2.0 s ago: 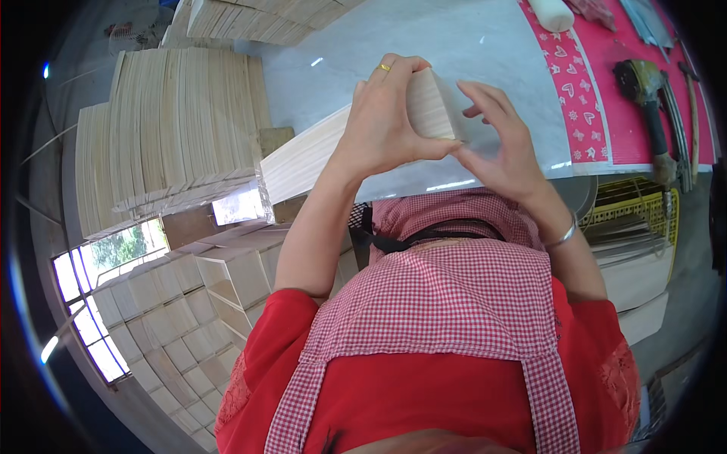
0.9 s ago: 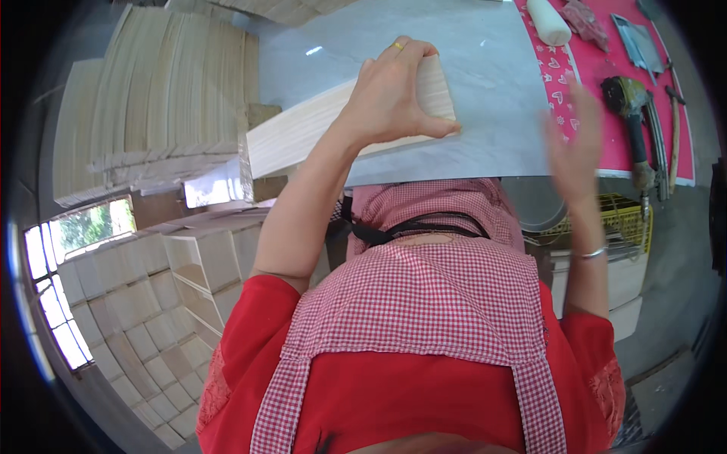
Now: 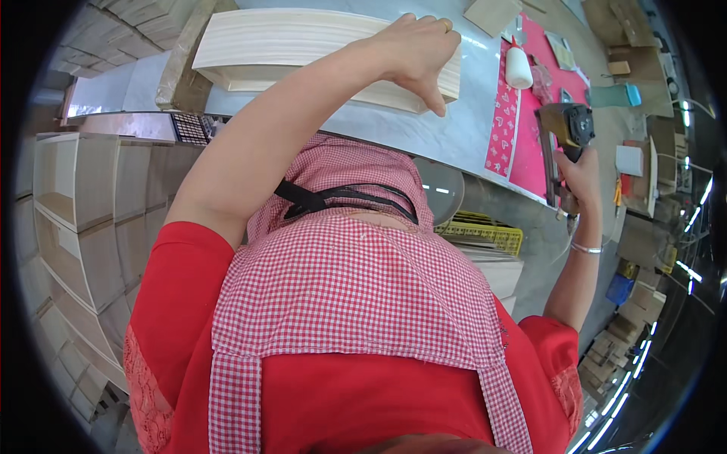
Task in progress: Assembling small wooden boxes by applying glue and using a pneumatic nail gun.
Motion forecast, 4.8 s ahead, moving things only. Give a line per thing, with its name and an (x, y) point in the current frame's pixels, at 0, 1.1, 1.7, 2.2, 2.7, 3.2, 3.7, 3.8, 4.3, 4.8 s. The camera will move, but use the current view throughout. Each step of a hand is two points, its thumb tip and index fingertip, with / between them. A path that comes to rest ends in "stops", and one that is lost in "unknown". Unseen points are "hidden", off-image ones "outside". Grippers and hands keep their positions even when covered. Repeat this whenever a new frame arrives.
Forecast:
rectangular wooden box frame: (327, 54) (325, 51) (328, 49) (327, 50) (326, 48) (334, 61) (434, 85) (434, 85) (449, 99) (445, 101)
pneumatic nail gun: (566, 136) (541, 105) (542, 60) (541, 57) (537, 56) (583, 137) (594, 129) (591, 127) (547, 65) (510, 39)
left hand: (432, 101)/(448, 43) (439, 104)/(446, 52) (441, 105)/(435, 53) (440, 106)/(436, 56) (445, 102)/(442, 53) (333, 107)/(327, 70) (408, 198)/(416, 174) (371, 136)/(380, 125) (391, 33)/(389, 51) (398, 40)/(387, 50)
right hand: (558, 158)/(561, 157) (534, 134)/(541, 105) (533, 83)/(539, 62) (532, 82)/(535, 60) (533, 81)/(538, 63) (572, 158)/(579, 137) (582, 162)/(592, 140) (578, 161)/(587, 139) (549, 116)/(542, 76) (518, 91)/(509, 52)

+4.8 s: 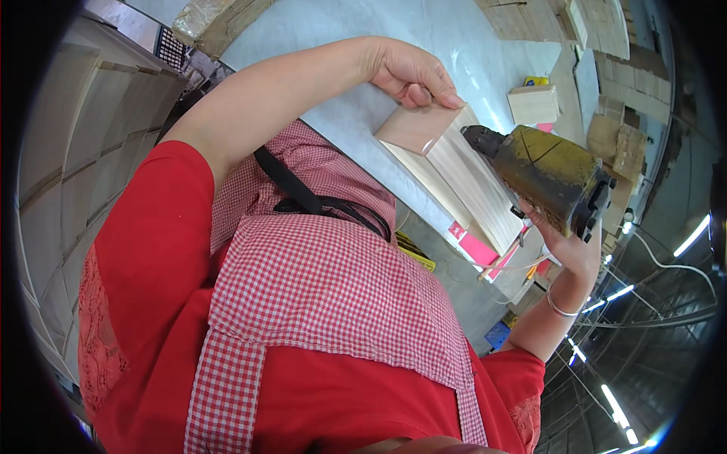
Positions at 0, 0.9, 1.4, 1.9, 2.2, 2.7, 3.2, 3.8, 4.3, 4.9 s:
rectangular wooden box frame: (457, 173) (463, 179) (464, 178) (463, 178) (464, 178) (464, 183) (464, 186) (431, 145) (371, 90) (369, 100)
pneumatic nail gun: (548, 179) (546, 171) (555, 148) (555, 144) (555, 138) (538, 190) (569, 219) (588, 238) (491, 214) (493, 218)
left hand: (459, 105)/(444, 106) (419, 165)/(461, 102) (416, 163)/(462, 102) (416, 163)/(461, 102) (414, 167)/(459, 99) (422, 133)/(443, 93) (419, 128)/(442, 93) (370, 88)/(385, 52) (294, 7)/outside (315, 9)/outside
right hand: (523, 214)/(538, 184) (521, 206)/(533, 174) (529, 177)/(544, 154) (533, 173)/(544, 153) (536, 165)/(544, 158) (512, 226)/(527, 193) unknown

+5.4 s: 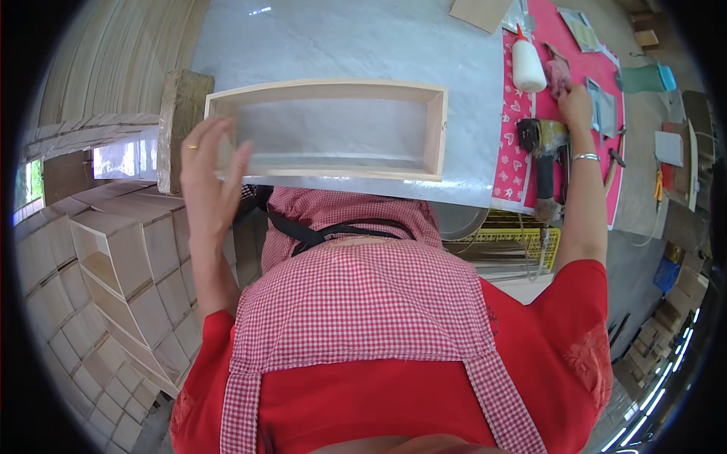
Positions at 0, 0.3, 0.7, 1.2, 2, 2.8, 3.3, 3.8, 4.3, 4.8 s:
rectangular wooden box frame: (329, 129) (329, 124) (359, 102) (353, 100) (354, 90) (341, 98) (339, 95) (333, 98) (343, 102) (354, 103)
white glue bottle with red nozzle: (527, 64) (527, 64) (523, 57) (564, 72) (304, 132) (297, 81) (337, 67) (379, 55) (478, 78) (541, 106)
left hand: (245, 145)/(221, 122) (313, 175)/(309, 159) (356, 151)/(347, 139) (365, 145)/(357, 138) (388, 178)/(400, 159) (385, 174)/(398, 146) (384, 171)/(399, 143) (380, 172)/(394, 145) (371, 168)/(389, 144) (367, 168)/(384, 144)
right hand: (563, 84)/(569, 80) (556, 75)/(573, 75) (505, 65)/(533, 62) (574, 90)/(571, 73) (313, 148)/(323, 85) (302, 95)/(317, 37) unknown

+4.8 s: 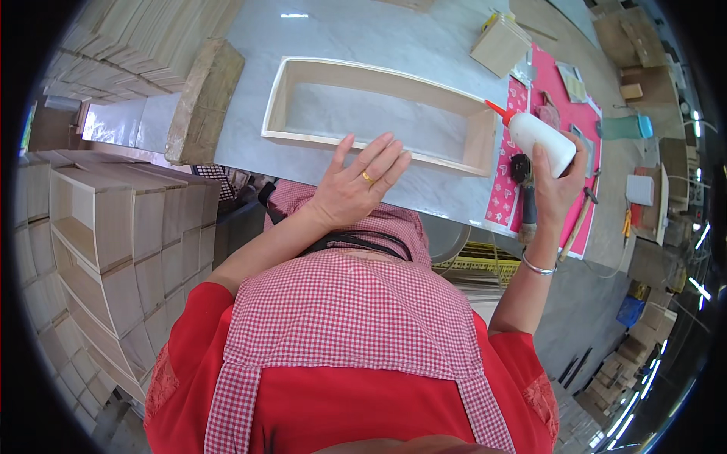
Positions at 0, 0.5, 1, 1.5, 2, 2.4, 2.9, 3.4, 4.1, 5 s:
white glue bottle with red nozzle: (540, 142) (545, 158) (545, 188) (541, 206) (365, 130) (374, 130) (464, 164) (528, 201) (550, 178) (526, 110)
left hand: (380, 177)/(404, 156) (380, 176)/(403, 154) (380, 176)/(404, 152) (380, 177)/(401, 152) (393, 202)/(409, 179) (396, 207)/(409, 185) (399, 217)/(417, 202) (393, 218)/(413, 205) (383, 212)/(403, 201) (391, 153)/(417, 124)
right hand: (535, 144)/(562, 133) (543, 162)/(569, 150) (541, 193)/(569, 177) (537, 213)/(565, 194) (359, 145)/(388, 98) (366, 140)/(393, 96) (462, 171)/(490, 139) (528, 204)/(553, 187) (551, 179)/(569, 179) (440, 192)/(472, 178)

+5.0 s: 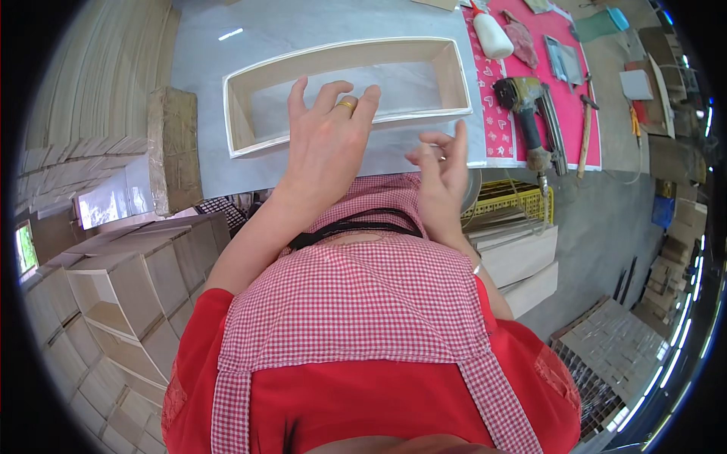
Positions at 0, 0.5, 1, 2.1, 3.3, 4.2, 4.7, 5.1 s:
rectangular wooden box frame: (346, 89) (347, 88) (344, 92) (350, 130) stops
thin plywood panel: hidden hidden hidden (536, 302) (311, 92) (325, 88) (349, 89) (349, 89)
left hand: (362, 125)/(375, 87) (355, 128)/(367, 93) (330, 128)/(342, 91) (318, 141)/(312, 97) (246, 155)/(233, 143) (242, 157)/(229, 146) (235, 160)/(223, 148) (232, 161)/(221, 150)
right hand: (427, 146)/(456, 120) (523, 61)/(525, 53) (541, 61)/(553, 65) (527, 288)/(529, 299) (399, 106)/(352, 26) (388, 107)/(350, 34) (478, 122)/(482, 114) (469, 120)/(474, 117)

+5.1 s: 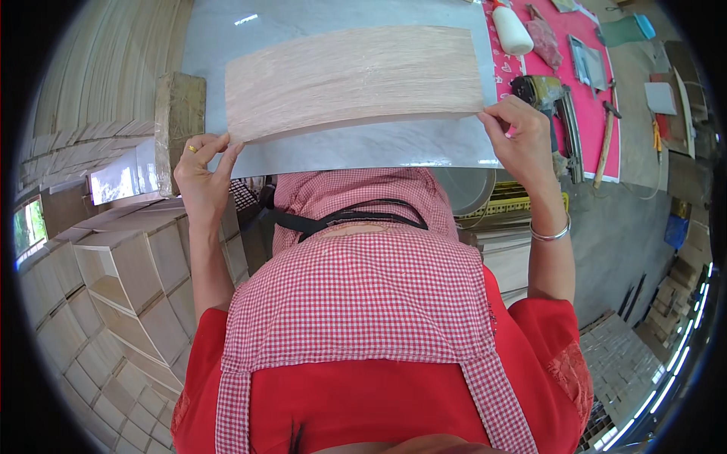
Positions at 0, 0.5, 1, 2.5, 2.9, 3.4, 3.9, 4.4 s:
pneumatic nail gun: (548, 104) (547, 109) (564, 98) (542, 127) (502, 123) (505, 115) (532, 107) (461, 114)
thin plywood panel: (354, 77) (359, 76) (353, 77) (357, 81) (364, 74) (361, 77) (378, 61) (353, 59)
left hand: (235, 146)/(226, 135) (283, 124)/(256, 86) (422, 105)/(416, 52) (377, 104)/(363, 35) (322, 117)/(310, 47) (313, 116)/(304, 55) (326, 105)/(316, 49) (308, 125)/(299, 57)
right hand: (483, 116)/(489, 115) (540, 127)/(563, 109) (557, 119)/(569, 109) (523, 158)/(537, 160) (504, 158)/(514, 146) (505, 157)/(518, 155) (521, 151)/(532, 151) (477, 167)/(501, 153)

